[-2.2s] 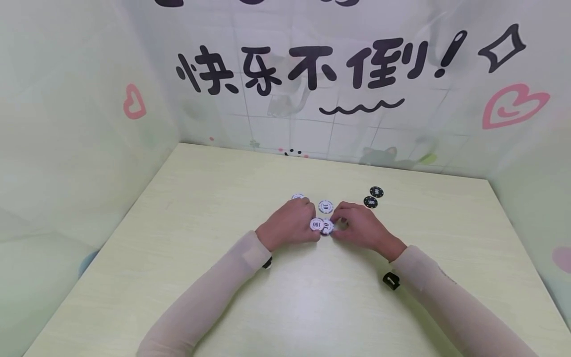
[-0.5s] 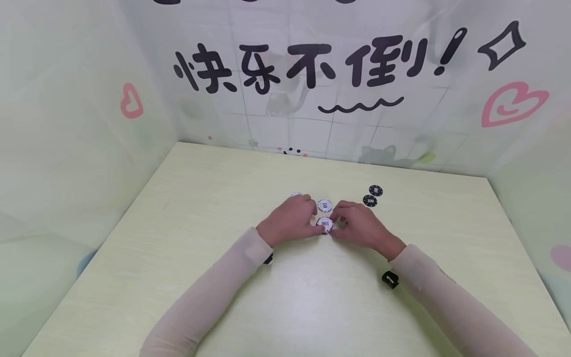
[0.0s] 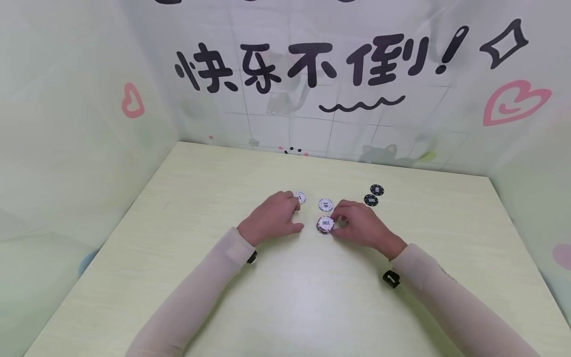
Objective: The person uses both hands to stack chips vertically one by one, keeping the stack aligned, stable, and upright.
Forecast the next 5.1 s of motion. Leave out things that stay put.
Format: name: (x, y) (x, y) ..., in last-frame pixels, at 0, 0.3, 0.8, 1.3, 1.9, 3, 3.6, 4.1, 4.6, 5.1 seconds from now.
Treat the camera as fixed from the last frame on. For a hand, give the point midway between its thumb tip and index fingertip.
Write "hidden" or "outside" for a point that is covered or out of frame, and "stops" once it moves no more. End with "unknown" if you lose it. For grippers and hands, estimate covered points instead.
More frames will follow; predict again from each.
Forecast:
white 50 poker chip: (287, 208) (287, 208) (287, 210) (288, 210) (289, 210) (303, 213) (315, 214) (325, 222) stops
left hand: (291, 219) (281, 214) (279, 211) (282, 210) (280, 212) (295, 214) (308, 216) (319, 222) (318, 220) (318, 218)

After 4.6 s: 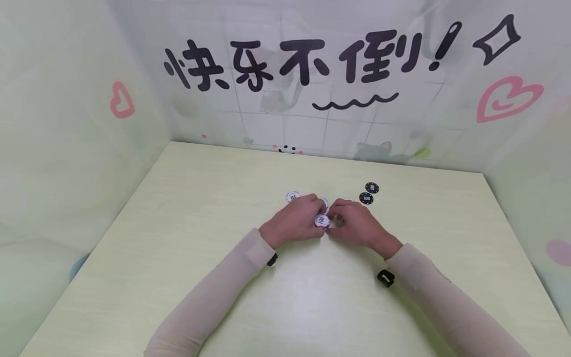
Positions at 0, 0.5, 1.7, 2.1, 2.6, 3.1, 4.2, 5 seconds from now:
white 10 poker chip: (293, 197) (293, 197) (295, 196) (294, 196) (293, 198) (294, 197) (298, 203) (307, 208)
left hand: (314, 221) (314, 219) (289, 195) (283, 193) (281, 199) (283, 199) (286, 208) (296, 211)

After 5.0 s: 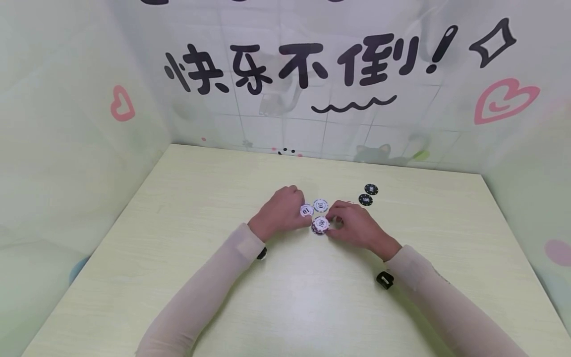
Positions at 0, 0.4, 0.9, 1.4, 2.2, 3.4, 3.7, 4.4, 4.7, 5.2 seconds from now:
white 10 poker chip: (307, 210) (313, 214) (320, 218) (322, 222) stops
white 10 poker chip: (320, 205) (320, 205) (320, 205) (320, 205) (320, 205) (320, 205) (320, 206) (326, 208) (330, 210) (335, 216)
left hand: (295, 214) (302, 217) (310, 222) (311, 223) (303, 229) stops
right hand: (317, 227) (318, 227) (319, 226) (319, 226) (320, 225) (315, 205) (312, 206) (319, 210) (322, 213) (329, 218)

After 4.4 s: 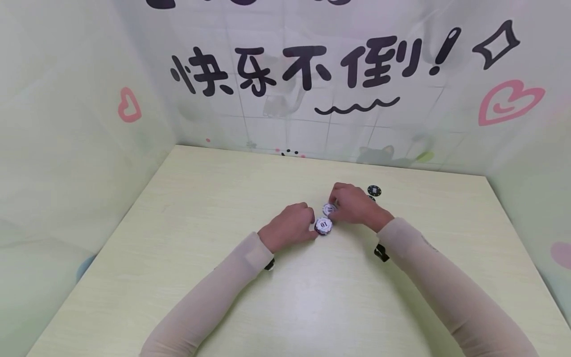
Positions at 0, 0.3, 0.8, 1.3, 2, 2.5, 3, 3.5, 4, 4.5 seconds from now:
white 10 poker chip: (329, 209) (333, 211) (338, 217) (339, 215) (326, 221) (324, 222) stops
right hand: (322, 211) (325, 213) (332, 218) (333, 217) (321, 223) (318, 224) (318, 225) (341, 217) (349, 211) (346, 209)

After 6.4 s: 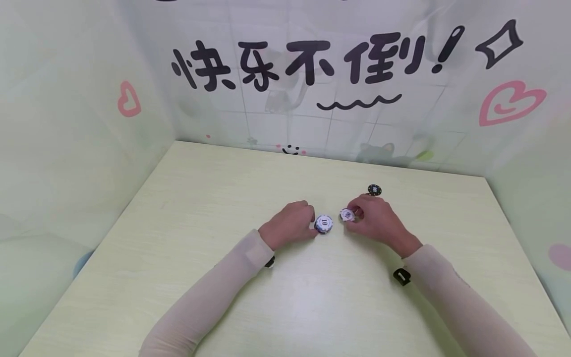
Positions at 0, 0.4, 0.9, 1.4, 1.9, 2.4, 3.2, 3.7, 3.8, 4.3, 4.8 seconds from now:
white poker chip with red edge marks: (347, 214) (339, 216) (328, 219) stops
right hand: (340, 217) (332, 219) (322, 221) (319, 223) (318, 222) (336, 209) (363, 196) (363, 196) (362, 196) (360, 197) (358, 201)

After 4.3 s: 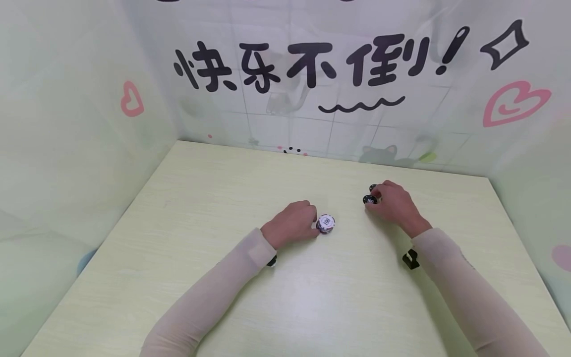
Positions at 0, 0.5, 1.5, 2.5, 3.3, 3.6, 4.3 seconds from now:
black 100 poker chip: (369, 200) (367, 203) (357, 208) (339, 209) (328, 219) stops
right hand: (362, 200) (360, 204) (345, 210) (330, 210) (319, 220) (318, 222) (341, 203)

